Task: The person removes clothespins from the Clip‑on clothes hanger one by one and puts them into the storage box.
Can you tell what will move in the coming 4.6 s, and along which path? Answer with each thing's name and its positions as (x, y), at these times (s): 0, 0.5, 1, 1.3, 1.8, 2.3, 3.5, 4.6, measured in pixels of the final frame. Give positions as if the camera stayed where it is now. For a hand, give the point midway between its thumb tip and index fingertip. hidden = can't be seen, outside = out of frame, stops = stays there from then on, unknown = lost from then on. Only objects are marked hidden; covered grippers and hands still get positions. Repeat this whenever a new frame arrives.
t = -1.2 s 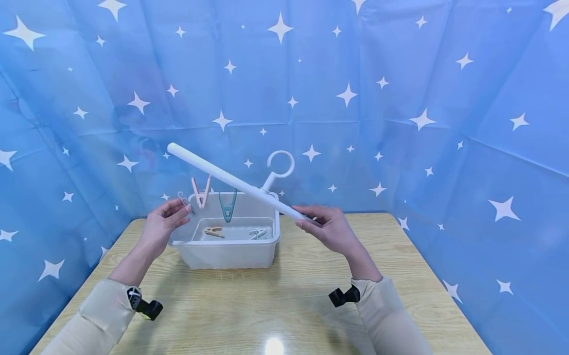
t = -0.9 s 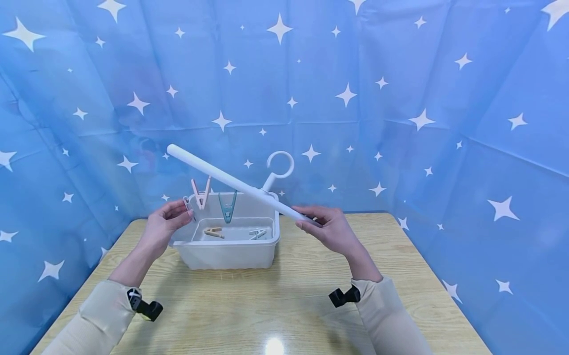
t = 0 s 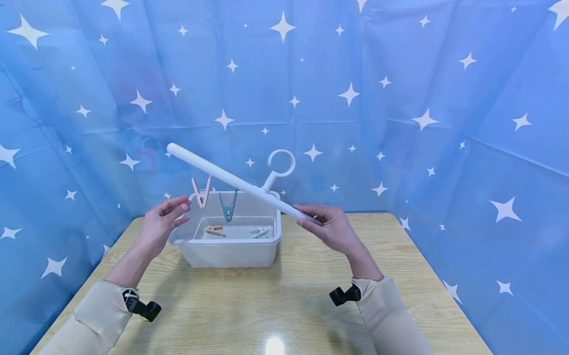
left hand: (194, 201) (197, 199) (203, 196) (204, 196) (204, 193) (207, 188) (205, 188) (206, 194)

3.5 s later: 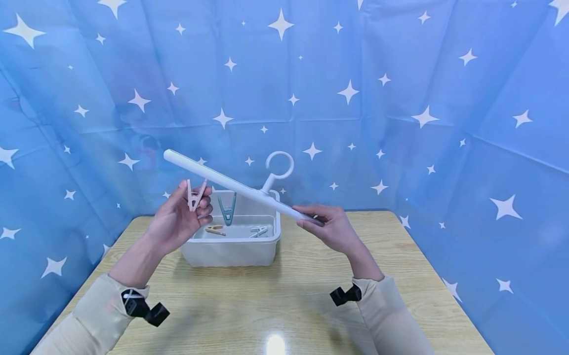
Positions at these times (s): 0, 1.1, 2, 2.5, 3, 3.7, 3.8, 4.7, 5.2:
left hand: (204, 188) (205, 194) (203, 196) (205, 197) (208, 199) (206, 194) (206, 194) (202, 192) (201, 193)

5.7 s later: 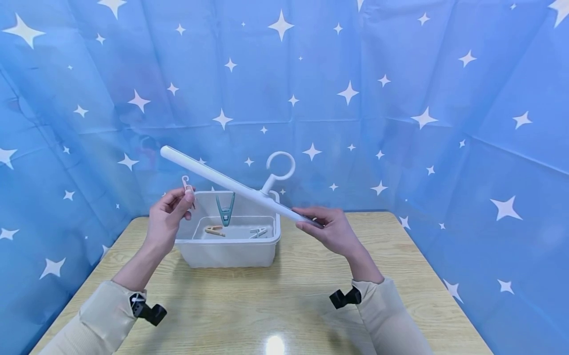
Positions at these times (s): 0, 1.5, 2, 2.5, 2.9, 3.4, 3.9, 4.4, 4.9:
left hand: (200, 195) (202, 198) (203, 200) (201, 199) (201, 197) (202, 198) (205, 198) (216, 200) (225, 203)

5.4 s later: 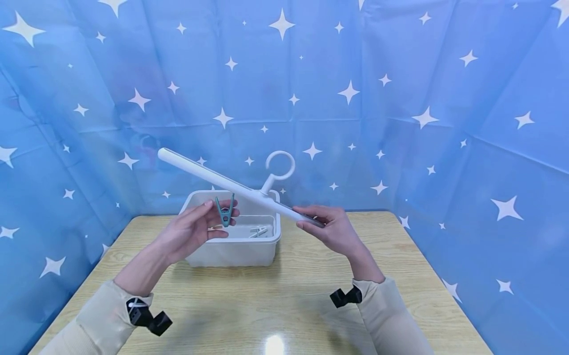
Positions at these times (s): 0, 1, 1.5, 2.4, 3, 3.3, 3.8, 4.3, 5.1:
teal clothespin: (225, 213) (217, 211) (218, 211) (221, 203) (221, 204) (222, 204) (216, 199) (210, 195) (200, 199)
left hand: (230, 205) (226, 201) (229, 204) (231, 204) (233, 206) (231, 206) (227, 205) (219, 201) (208, 197)

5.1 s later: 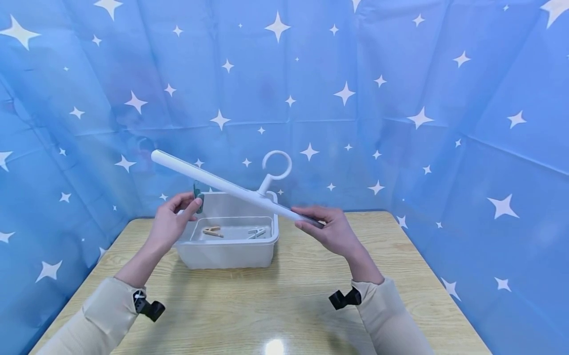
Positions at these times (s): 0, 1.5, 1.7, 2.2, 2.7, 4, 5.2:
white clip-on clothes hanger: (260, 198) (261, 201) (260, 200) (259, 199) (258, 198) (253, 206) (258, 220)
left hand: (206, 198) (206, 202) (205, 201) (209, 202) (218, 206) (241, 202) (247, 220)
right hand: (302, 218) (304, 219) (303, 219) (301, 218) (301, 217) (298, 223) (283, 227)

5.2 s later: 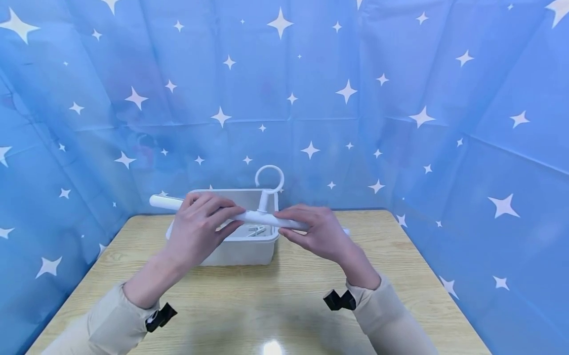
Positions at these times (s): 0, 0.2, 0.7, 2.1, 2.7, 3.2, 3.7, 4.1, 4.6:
white clip-on clothes hanger: (260, 218) (262, 223) (264, 236) (263, 262) (264, 276) (264, 289) (264, 297) (264, 302) (265, 309)
left hand: (250, 219) (252, 224) (254, 241) (255, 266) (257, 281) (257, 294) (258, 301) (257, 307) (259, 314)
right hand: (285, 226) (286, 228) (287, 241) (285, 265) (286, 278) (286, 292) (286, 300) (286, 304) (286, 311)

